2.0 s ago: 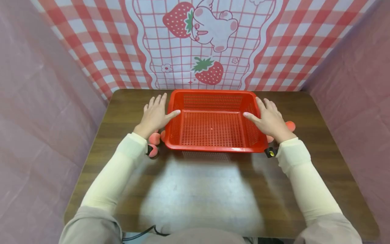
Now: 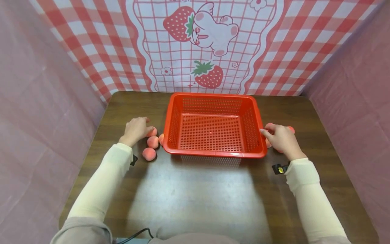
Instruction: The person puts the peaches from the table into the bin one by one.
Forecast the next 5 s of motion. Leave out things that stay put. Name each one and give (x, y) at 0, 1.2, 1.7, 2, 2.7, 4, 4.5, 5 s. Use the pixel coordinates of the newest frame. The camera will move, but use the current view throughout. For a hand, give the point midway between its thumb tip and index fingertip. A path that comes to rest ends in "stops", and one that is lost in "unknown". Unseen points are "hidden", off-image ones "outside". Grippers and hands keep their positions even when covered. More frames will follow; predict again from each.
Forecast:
pink peach: (152, 132) (153, 130) (153, 130) (152, 128) (153, 116) (178, 101) (186, 102) (192, 103)
left hand: (155, 124) (156, 129) (157, 130) (156, 127) (157, 115) (182, 101) (189, 101) (195, 104)

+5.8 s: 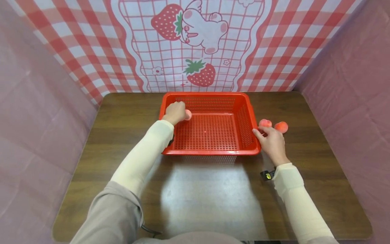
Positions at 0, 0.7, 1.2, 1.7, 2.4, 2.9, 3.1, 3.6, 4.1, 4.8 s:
left hand: (187, 114) (187, 117) (188, 117) (188, 115) (188, 108) (186, 105) (185, 105) (181, 104) (172, 105) (156, 110)

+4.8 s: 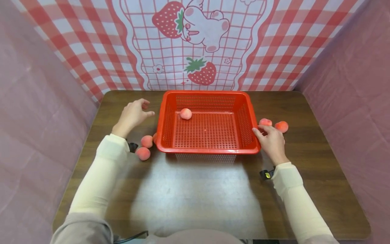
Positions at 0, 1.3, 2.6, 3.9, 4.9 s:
pink and yellow peach: (155, 138) hidden hidden hidden (153, 125)
left hand: (156, 109) (161, 134) (162, 139) (161, 139) (157, 125)

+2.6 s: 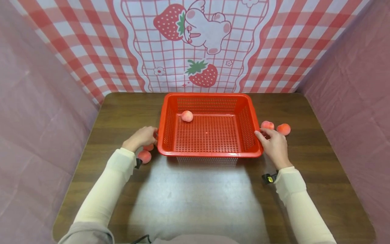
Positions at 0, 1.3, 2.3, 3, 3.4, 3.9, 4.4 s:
pink and yellow peach: hidden hidden (154, 128) (150, 118) (149, 110) (153, 105) (160, 99)
left hand: (163, 141) (162, 141) (158, 127) (153, 117) (153, 109) (157, 104) (165, 99)

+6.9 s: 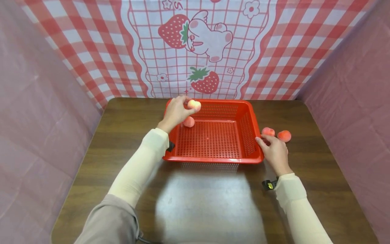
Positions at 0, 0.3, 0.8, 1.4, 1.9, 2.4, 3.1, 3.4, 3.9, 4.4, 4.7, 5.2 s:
pink and yellow peach: (194, 106) (196, 108) (197, 112) (200, 118) (201, 122) stops
left hand: (199, 106) (200, 107) (202, 112) (205, 117) (205, 121) (204, 122) (204, 120) (203, 117) (200, 115) (198, 112) (196, 111) (192, 107)

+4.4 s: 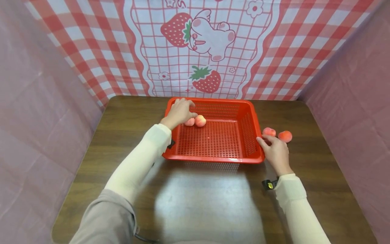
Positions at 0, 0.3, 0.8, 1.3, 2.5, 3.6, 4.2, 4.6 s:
left hand: (200, 111) (198, 110) (193, 107) (184, 105) (160, 114) (158, 137) (158, 141) (156, 145)

